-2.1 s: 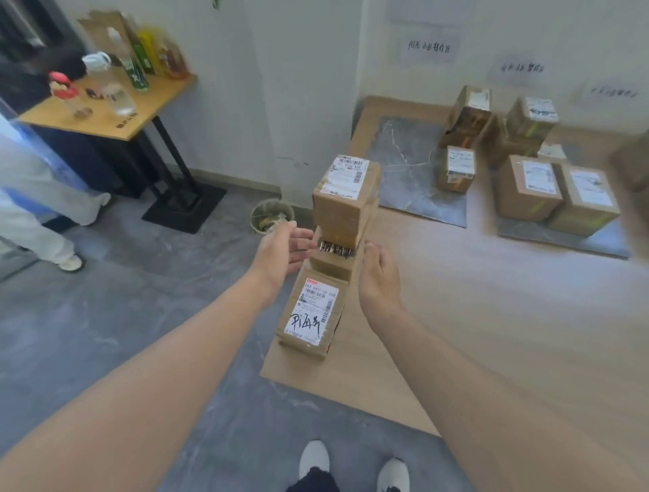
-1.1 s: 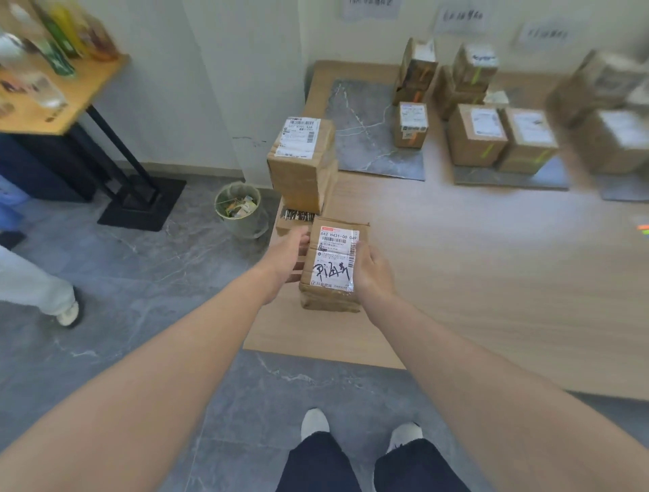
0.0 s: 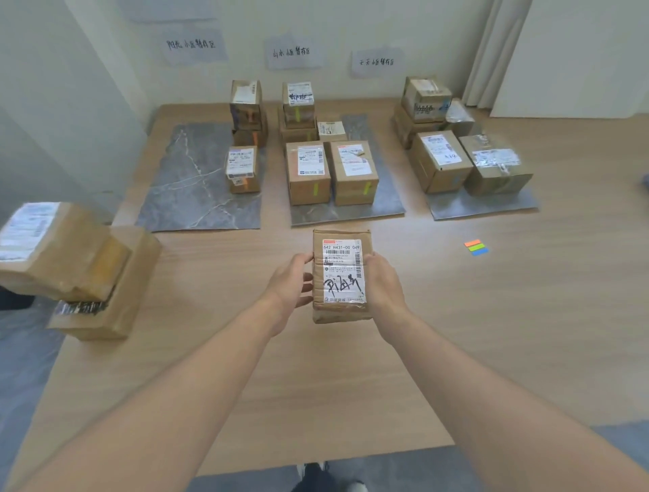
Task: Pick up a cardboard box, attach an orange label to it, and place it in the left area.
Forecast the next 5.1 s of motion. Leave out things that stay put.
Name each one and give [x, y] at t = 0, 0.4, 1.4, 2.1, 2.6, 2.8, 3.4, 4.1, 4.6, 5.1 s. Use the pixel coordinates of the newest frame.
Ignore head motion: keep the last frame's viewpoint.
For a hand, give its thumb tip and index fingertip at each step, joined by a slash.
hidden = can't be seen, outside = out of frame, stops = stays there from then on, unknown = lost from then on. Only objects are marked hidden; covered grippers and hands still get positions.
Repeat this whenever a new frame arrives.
orange sticky label: [473, 242] [473, 242] [473, 242] [473, 242] [467, 244] [470, 242] [491, 226] [408, 274] [359, 324] [358, 326]
left hand: [308, 255]/[323, 260] [323, 262]/[332, 266] [439, 224]/[442, 228] [464, 225]/[464, 231] [461, 226]/[466, 234] [469, 227]/[475, 237] [489, 232]/[490, 237] [410, 278]/[409, 279] [357, 331]/[359, 330] [355, 324]/[358, 322]
right hand: [364, 258]/[349, 265] [369, 265]/[357, 271] [482, 246]/[477, 241] [464, 244]/[471, 239] [473, 241]/[470, 239] [476, 241]/[472, 238] [504, 227]/[516, 221] [441, 263]/[432, 259] [389, 311]/[361, 290] [359, 322]/[360, 311]

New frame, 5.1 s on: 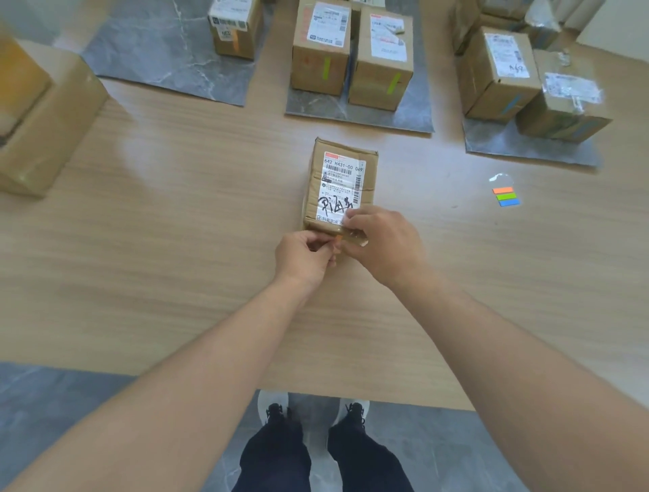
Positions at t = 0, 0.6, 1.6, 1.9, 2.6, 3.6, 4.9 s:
cardboard box with black handwriting on its label: [340, 190] [341, 190] [361, 56] outside outside outside outside
orange sticky label: [336, 249] [334, 239] [377, 110] hidden hidden outside outside
left hand: [333, 246]/[337, 244] [303, 239]/[304, 246] outside/[345, 13] unknown
right hand: [338, 242]/[344, 229] [352, 235]/[353, 232] [470, 16]/[411, 22] unknown

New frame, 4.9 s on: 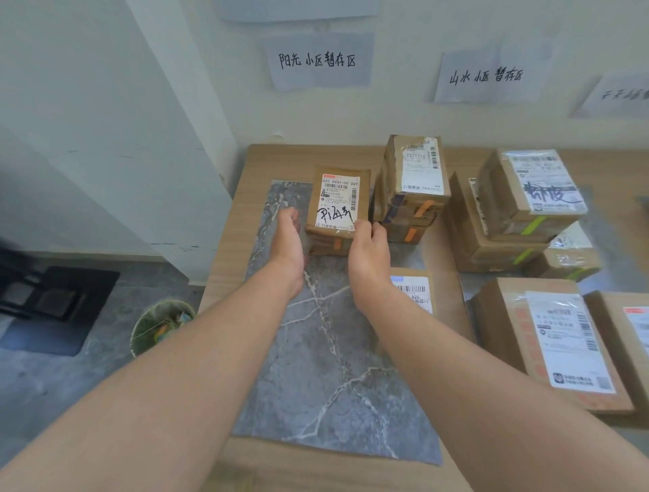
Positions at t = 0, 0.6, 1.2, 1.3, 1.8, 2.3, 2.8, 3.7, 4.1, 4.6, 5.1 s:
orange sticky label: [337, 244] hidden hidden hidden hidden hidden hidden hidden hidden [399, 299] [399, 299]
left hand: [295, 209]/[303, 210] [169, 330]/[244, 276] unknown
right hand: [360, 219]/[366, 221] [352, 331]/[324, 323] unknown

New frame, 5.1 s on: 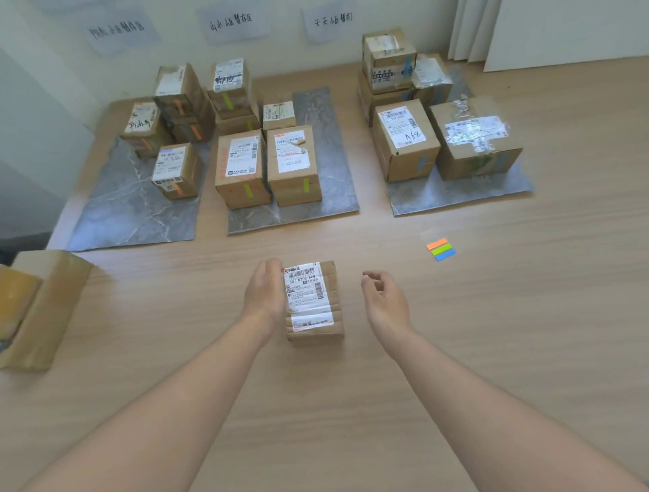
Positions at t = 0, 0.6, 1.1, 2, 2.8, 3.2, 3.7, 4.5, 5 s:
orange sticky label: [437, 243] [437, 243] [437, 243] [438, 243] [371, 267] [310, 327] [316, 352] [318, 351] [319, 348]
left hand: [277, 260]/[290, 268] [411, 222]/[425, 229] [415, 223]/[428, 232] [429, 227]/[433, 245] [370, 261]/[371, 265] [308, 327]/[308, 325] [314, 350]/[315, 353] [315, 348]/[317, 345] [317, 345]/[316, 348]
right hand: [366, 278]/[363, 275] [430, 246]/[435, 241] [430, 244]/[435, 239] [447, 238]/[443, 238] [379, 275]/[375, 264] [356, 315]/[333, 300] [331, 346]/[318, 326] [325, 344]/[322, 325] [321, 337]/[322, 326]

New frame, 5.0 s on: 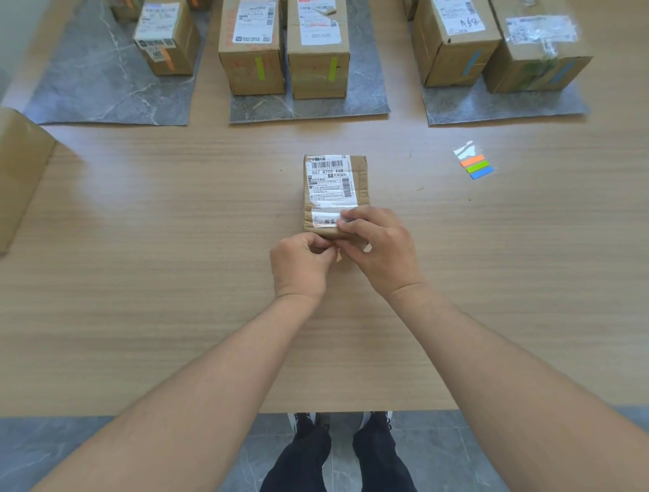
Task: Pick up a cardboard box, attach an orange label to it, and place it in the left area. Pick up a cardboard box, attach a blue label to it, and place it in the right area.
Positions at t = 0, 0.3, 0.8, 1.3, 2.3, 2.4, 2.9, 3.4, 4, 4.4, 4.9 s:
creased cardboard box with printed shipping label: [337, 195] [336, 196] [334, 203] [295, 122] hidden hidden outside outside outside [95, 22] [100, 29]
orange sticky label: [338, 252] [330, 249] [334, 246] [288, 187] hidden hidden outside outside [49, 29] [90, 52] [95, 57]
left hand: [336, 248]/[335, 250] [322, 248]/[314, 254] [287, 216]/[312, 209] [207, 109]/[261, 118] unknown
right hand: [342, 240]/[344, 227] [341, 243]/[346, 228] [364, 209]/[370, 196] [337, 119]/[310, 124] unknown

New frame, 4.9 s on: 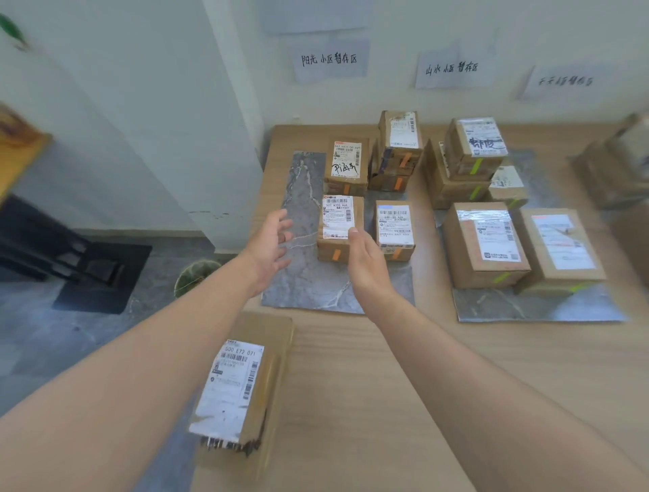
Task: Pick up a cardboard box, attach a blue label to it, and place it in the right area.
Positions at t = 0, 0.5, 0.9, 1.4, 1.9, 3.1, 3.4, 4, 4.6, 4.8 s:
small flat cardboard box with large white label: [232, 392] [232, 392] [229, 394] [214, 429] outside outside outside outside outside outside
left hand: [286, 211]/[296, 222] [175, 322]/[205, 315] [164, 398]/[191, 415] [91, 452]/[141, 461] unknown
right hand: [355, 228]/[356, 225] [275, 324]/[271, 312] [225, 405]/[217, 401] [219, 461]/[209, 449] unknown

